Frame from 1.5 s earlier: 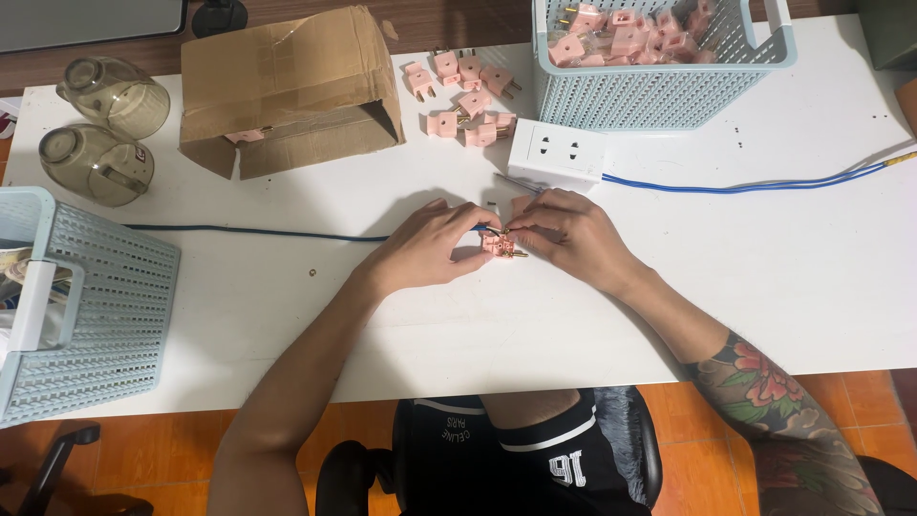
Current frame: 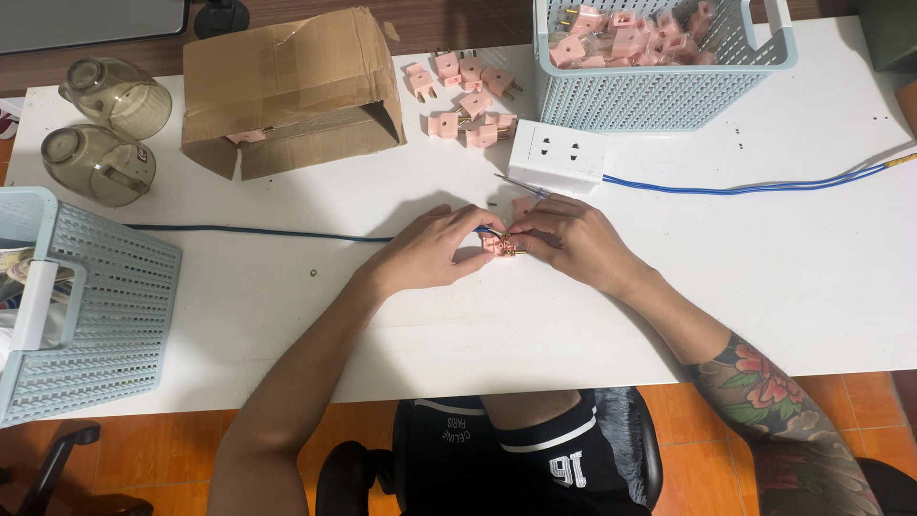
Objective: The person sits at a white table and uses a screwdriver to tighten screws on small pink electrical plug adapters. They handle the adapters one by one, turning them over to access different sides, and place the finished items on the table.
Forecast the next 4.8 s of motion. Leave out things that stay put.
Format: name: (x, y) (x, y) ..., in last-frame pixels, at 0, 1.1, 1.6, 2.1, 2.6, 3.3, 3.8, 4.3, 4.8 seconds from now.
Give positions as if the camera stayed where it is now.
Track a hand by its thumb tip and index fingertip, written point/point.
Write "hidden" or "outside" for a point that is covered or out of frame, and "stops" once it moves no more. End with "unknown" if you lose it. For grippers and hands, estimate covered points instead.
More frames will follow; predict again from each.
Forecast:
left hand: (489, 258)/(499, 229) (486, 232)/(500, 222) (496, 258)/(502, 219) (486, 231)/(502, 215) (491, 230)/(491, 239) (493, 265)/(496, 226) stops

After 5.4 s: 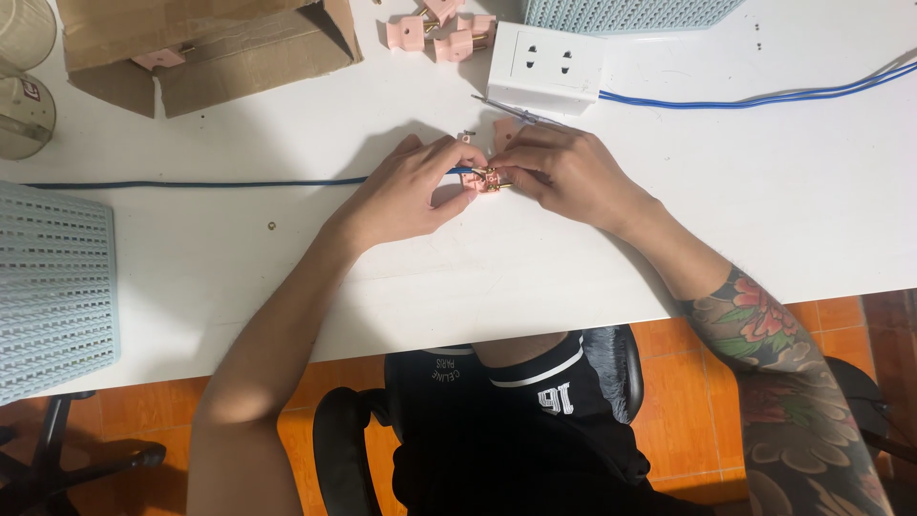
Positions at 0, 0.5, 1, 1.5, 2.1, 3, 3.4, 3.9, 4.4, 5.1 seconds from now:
clear-handled screwdriver: (526, 116) (526, 116) (526, 116) (526, 116) (526, 116) (533, 120) (539, 107) (519, 127) (519, 133) (505, 137)
left hand: (474, 197)/(482, 163) (474, 194)/(480, 170) (473, 194)/(472, 180) (472, 194)/(475, 184) (474, 194)/(480, 178) (469, 191)/(479, 169) (469, 186)/(482, 172) (467, 184)/(481, 174) (470, 189)/(472, 186) (469, 188)/(470, 185)
right hand: (497, 170)/(493, 166) (496, 168)/(494, 162) (497, 171)/(494, 164) (498, 171)/(496, 165) (495, 172)/(497, 166) (547, 134)/(553, 126) (533, 117)/(540, 98) (528, 133)/(520, 85) (525, 138)/(513, 75) (508, 140)/(496, 103)

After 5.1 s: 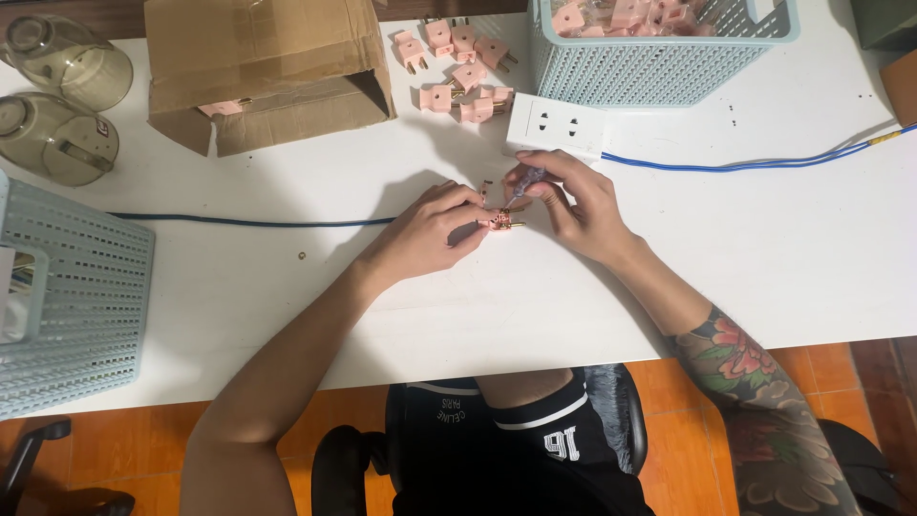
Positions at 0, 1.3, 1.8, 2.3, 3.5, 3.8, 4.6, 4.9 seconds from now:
right hand: (524, 188)/(516, 157) (521, 194)/(510, 165) (511, 202)/(506, 169) (518, 190)/(512, 162) stops

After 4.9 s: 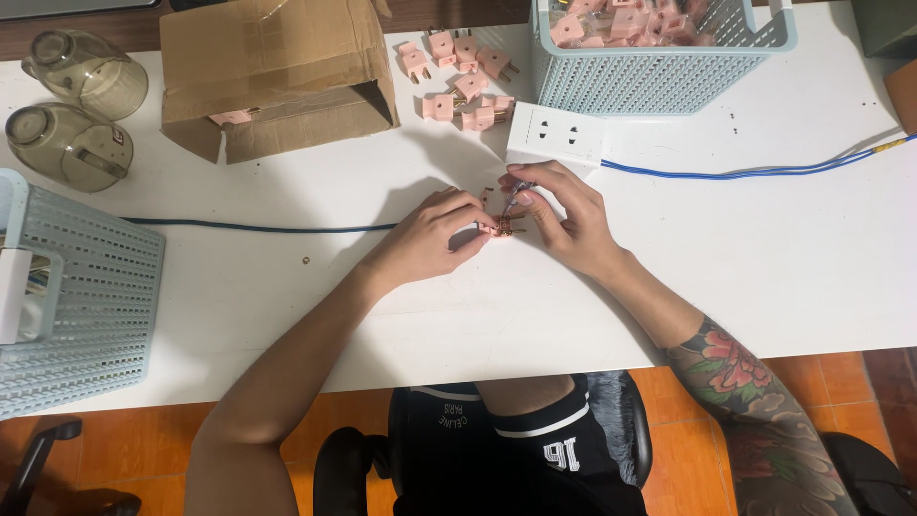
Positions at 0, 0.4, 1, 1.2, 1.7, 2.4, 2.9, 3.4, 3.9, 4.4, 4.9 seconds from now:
clear-handled screwdriver: (516, 193) (517, 192) (521, 190) (524, 190) (559, 169) (542, 225) (539, 227) (537, 226) (537, 225) (541, 221) (537, 233)
right hand: (519, 194)/(511, 169) (519, 195)/(511, 169) (518, 197)/(520, 168) (522, 195)/(523, 166) (555, 171)/(560, 133) (515, 232)/(522, 231) (515, 233)/(520, 229) (515, 232)/(522, 229) (511, 231)/(523, 229) (515, 228)/(524, 228) (520, 230)/(520, 230)

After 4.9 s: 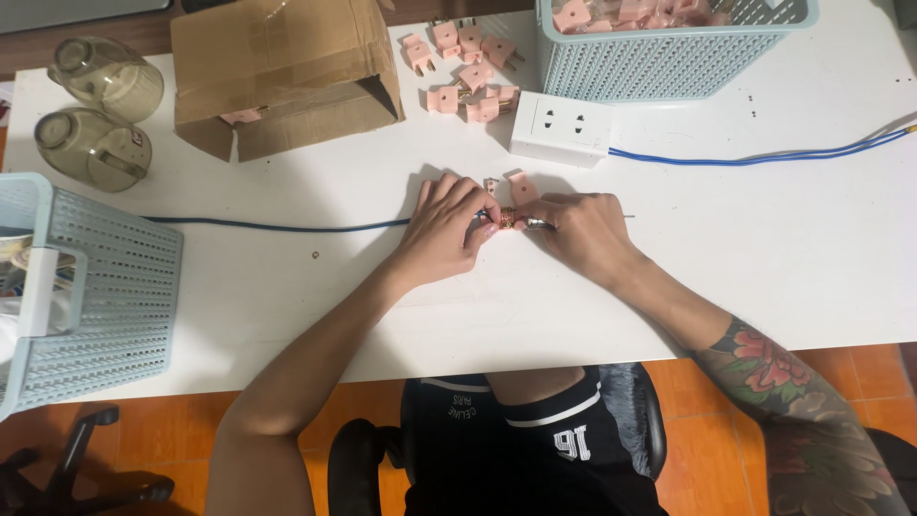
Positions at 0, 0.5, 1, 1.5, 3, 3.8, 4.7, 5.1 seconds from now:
clear-handled screwdriver: (546, 224) (555, 206) (551, 216) (548, 222) stops
left hand: (493, 226)/(491, 222) (497, 227)/(498, 220) (501, 217)/(493, 223) (500, 215)/(496, 214) (496, 204)/(498, 206) (492, 220)/(492, 217) stops
right hand: (528, 221)/(528, 220) (523, 209)/(530, 207) (517, 215)/(522, 208) (512, 216)/(511, 206) (518, 206)/(519, 201) (527, 218)/(524, 210) (527, 224)/(523, 215) (521, 227)/(520, 216)

